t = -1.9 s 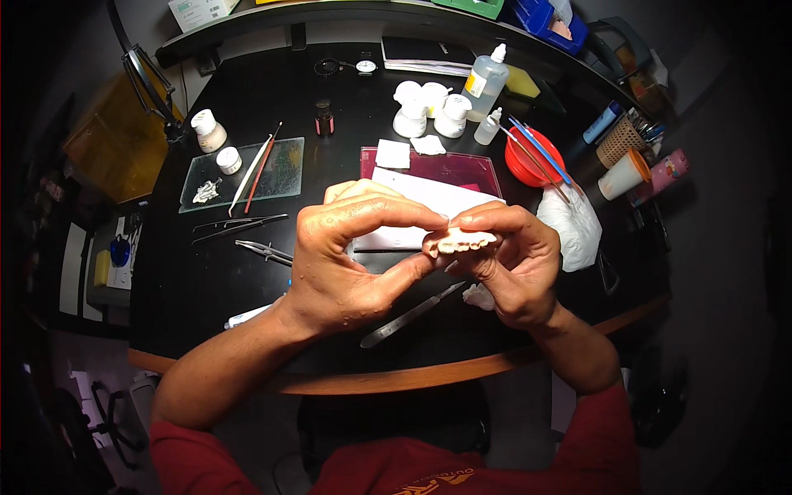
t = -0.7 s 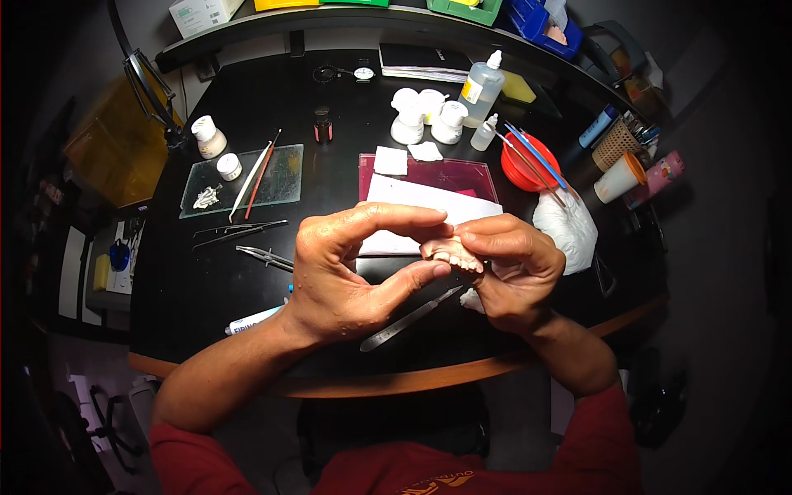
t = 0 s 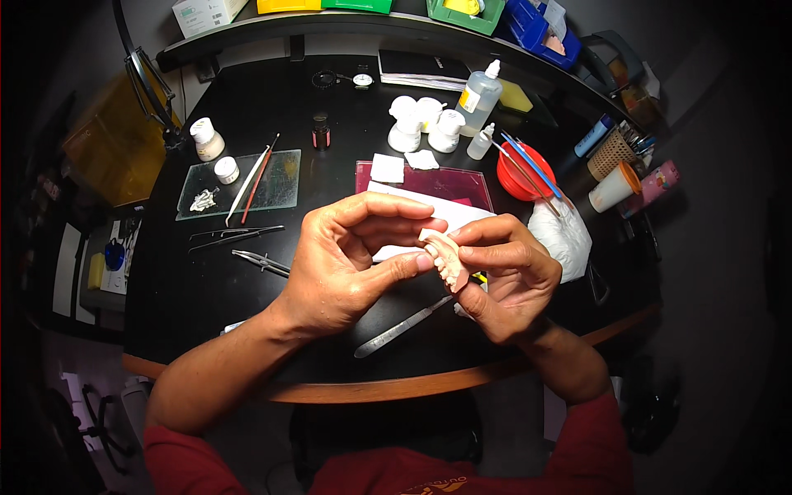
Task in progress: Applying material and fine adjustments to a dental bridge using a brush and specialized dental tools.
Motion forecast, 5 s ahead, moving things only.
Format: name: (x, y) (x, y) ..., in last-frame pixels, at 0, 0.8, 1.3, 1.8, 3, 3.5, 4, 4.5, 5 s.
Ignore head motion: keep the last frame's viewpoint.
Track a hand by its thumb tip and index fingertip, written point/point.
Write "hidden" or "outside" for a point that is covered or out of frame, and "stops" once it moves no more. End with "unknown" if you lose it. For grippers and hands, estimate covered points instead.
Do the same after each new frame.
dental model with bridge: (445, 257) (447, 259) (448, 240) (446, 244) (445, 258) stops
left hand: (427, 262)/(428, 207) (430, 264)/(430, 212) (434, 263)/(430, 221) (429, 266)/(426, 224) (420, 257)/(420, 250) (416, 253)/(420, 242) stops
right hand: (453, 277)/(463, 255) (456, 279)/(463, 246) (468, 252)/(450, 240) (463, 254)/(453, 241) (456, 267)/(449, 256) (455, 273)/(449, 260) (455, 274)/(450, 261) (458, 269)/(452, 259) (462, 266)/(453, 255)

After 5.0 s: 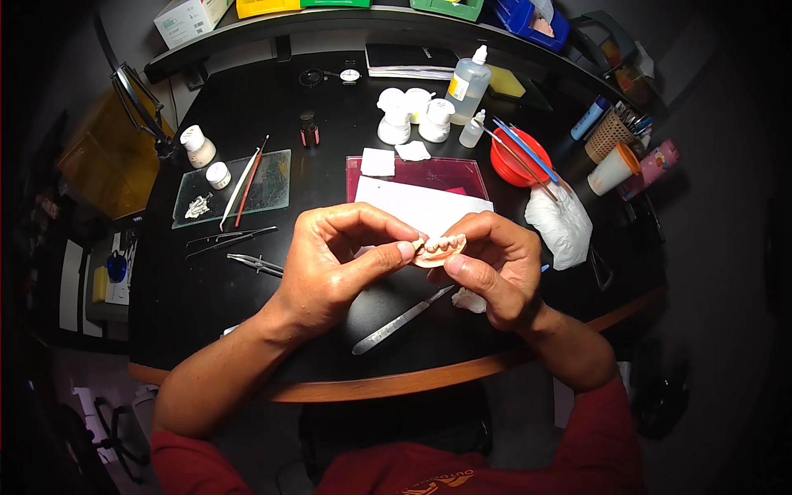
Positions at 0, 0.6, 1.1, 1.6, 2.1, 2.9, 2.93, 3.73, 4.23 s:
left hand: (408, 247)/(413, 236) (402, 247)/(411, 240) (406, 251)/(411, 241) (411, 252)/(414, 239) (410, 251)/(415, 234) (411, 255)/(415, 217) stops
right hand: (454, 257)/(444, 246) (448, 266)/(442, 250) (448, 266)/(442, 250) (449, 264)/(443, 249) (453, 249)/(442, 231) (449, 248)/(436, 219) stops

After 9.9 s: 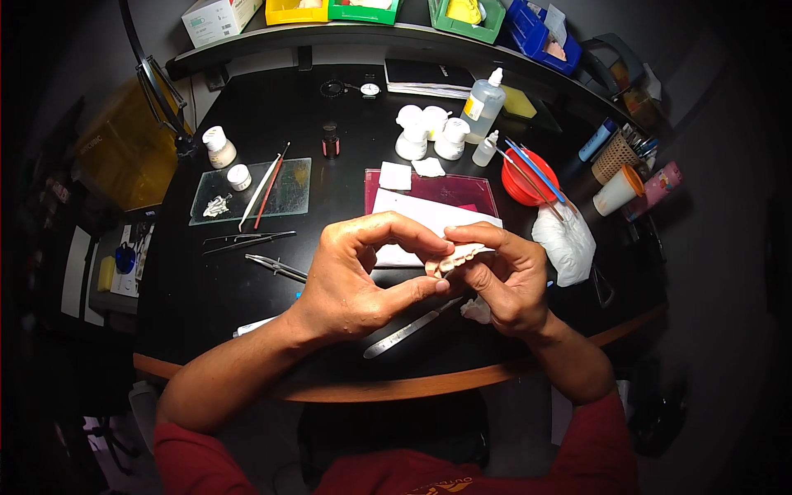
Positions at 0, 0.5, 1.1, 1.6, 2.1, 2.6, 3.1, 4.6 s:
dental model with bridge: (458, 257) (457, 256) (451, 251) (452, 251) (443, 249) (440, 245) (440, 248) (324, 121)
left hand: (436, 286)/(439, 246) (438, 283)/(440, 243) (438, 263)/(437, 238) (437, 268)/(436, 237) (437, 270)/(434, 229) (433, 265)/(424, 230) (433, 266)/(424, 230) (330, 123)/(317, 113)
right hand: (464, 261)/(448, 231) (463, 261)/(448, 229) (461, 263)/(447, 230) (461, 262)/(447, 230) (457, 261)/(446, 225) (453, 261)/(447, 229) (451, 264)/(447, 236) (560, 290)/(558, 277)

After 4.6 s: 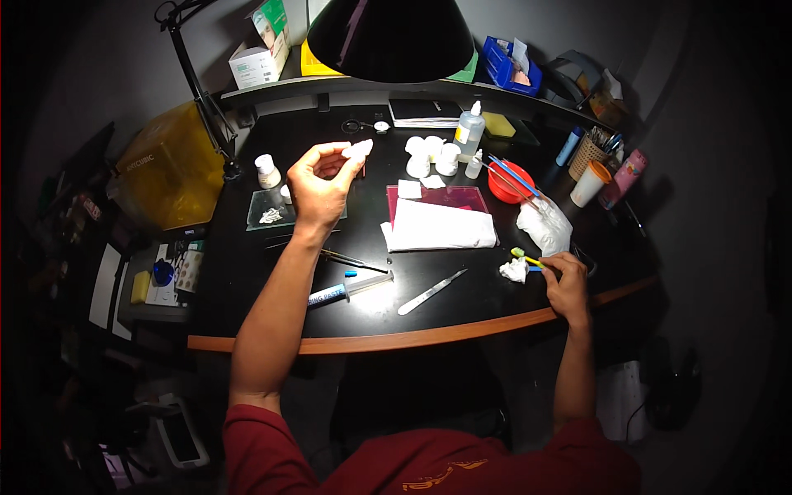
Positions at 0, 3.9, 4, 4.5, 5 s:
dental model with bridge: (358, 150) (410, 189) (411, 191) (423, 205) (412, 225)
yellow toothbrush: (535, 261) (552, 258) stops
flat blue plastic spatula: (536, 269) (556, 264) stops
left hand: (363, 151)/(352, 144) (411, 195)/(403, 184) (414, 197)/(407, 184) (422, 215)/(414, 197) (408, 230)/(401, 214)

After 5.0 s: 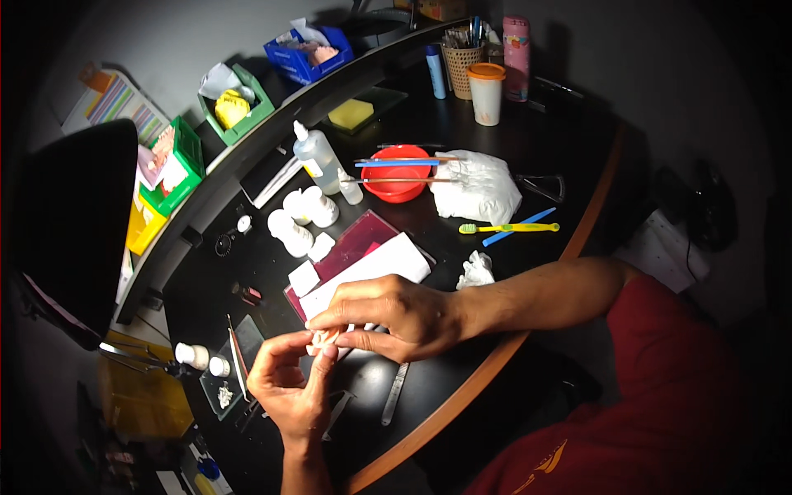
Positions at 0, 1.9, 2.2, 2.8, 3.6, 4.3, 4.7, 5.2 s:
dental model with bridge: (324, 340) (329, 333) (337, 335) (342, 331) (333, 341) (333, 336) (335, 336) (331, 329)
left hand: (327, 342)/(308, 333) (337, 343)/(314, 329) (343, 344)/(322, 330) (335, 341)/(322, 331) (335, 341)/(323, 327) (330, 342)/(320, 331) (333, 343)/(321, 332) (332, 341)/(314, 325)
right hand: (343, 340)/(318, 322) (344, 341)/(328, 326) (351, 341)/(336, 326) (351, 340)/(338, 325) (356, 341)/(340, 329) (356, 338)/(348, 328) (354, 339)/(341, 328) (348, 336)/(332, 320)

